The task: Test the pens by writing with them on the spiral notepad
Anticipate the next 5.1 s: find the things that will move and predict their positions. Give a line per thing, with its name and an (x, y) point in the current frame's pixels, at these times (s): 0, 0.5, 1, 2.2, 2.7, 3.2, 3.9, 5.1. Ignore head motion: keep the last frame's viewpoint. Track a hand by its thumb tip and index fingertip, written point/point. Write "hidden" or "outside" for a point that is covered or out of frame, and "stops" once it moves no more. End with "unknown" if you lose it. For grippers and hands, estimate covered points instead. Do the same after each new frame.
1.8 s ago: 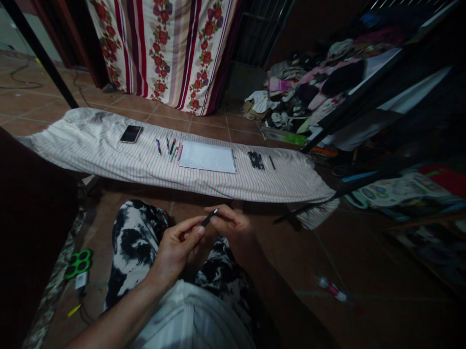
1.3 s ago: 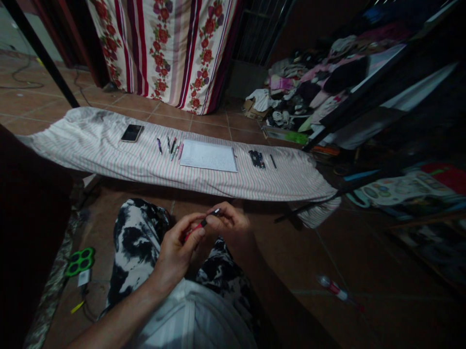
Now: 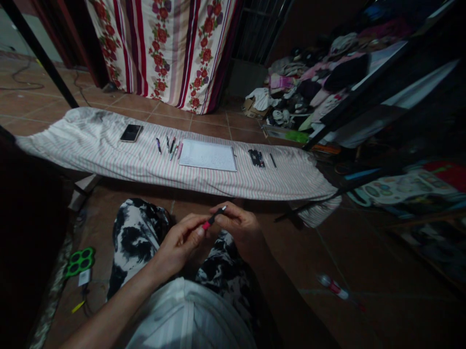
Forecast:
left hand: (210, 228)/(217, 224) (206, 228)/(213, 232) (203, 224)/(208, 224) (209, 237)/(213, 251) (206, 237)/(210, 255) (208, 231)/(209, 245) (208, 233)/(208, 253) (204, 232)/(205, 246)
right hand: (214, 216)/(210, 212) (212, 218)/(209, 215) (208, 215)/(207, 207) (210, 229)/(206, 219) (208, 223)/(203, 216) (205, 222)/(203, 218) (209, 217)/(202, 217) (209, 213)/(201, 205)

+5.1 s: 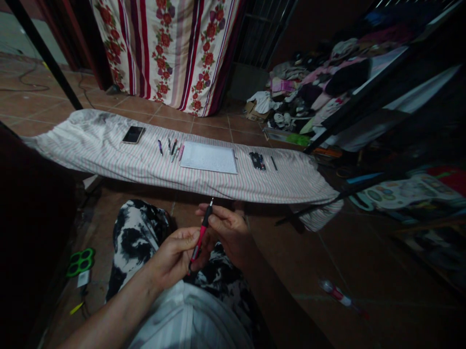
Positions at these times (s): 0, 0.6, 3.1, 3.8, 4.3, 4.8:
pink pen with black grip: (203, 229) (205, 224) (208, 203) (205, 220) (205, 226) (204, 227)
small silver pen tip cone: (237, 159) (237, 159) (241, 159) (222, 191) (220, 200) (217, 207)
left hand: (204, 234)/(205, 248) (209, 227)/(210, 246) (210, 203)/(209, 213) (209, 222)/(211, 227) (210, 231)/(209, 235) (209, 231)/(209, 236)
right hand: (209, 215)/(201, 207) (212, 214)/(202, 209) (243, 155)/(241, 155) (224, 191)/(222, 188) (221, 200)/(218, 196) (219, 203)/(215, 200)

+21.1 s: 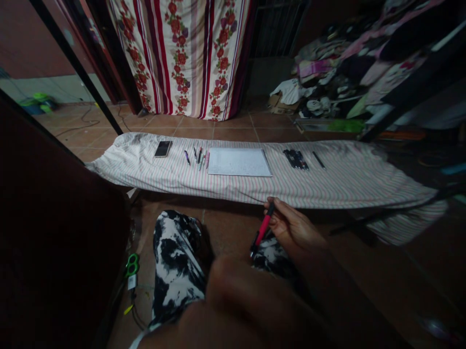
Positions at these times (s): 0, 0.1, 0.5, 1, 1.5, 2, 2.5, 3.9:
pink pen with black grip: (264, 226) (267, 223) (263, 202) (256, 205) (251, 218) (243, 222) (242, 220) (241, 229)
right hand: (272, 198)/(271, 200) (277, 195)/(277, 197) (286, 181)/(282, 182) (279, 184)/(274, 185) (268, 196)/(264, 196) (255, 199)/(252, 199) (260, 202)/(252, 201) (259, 206)/(261, 198)

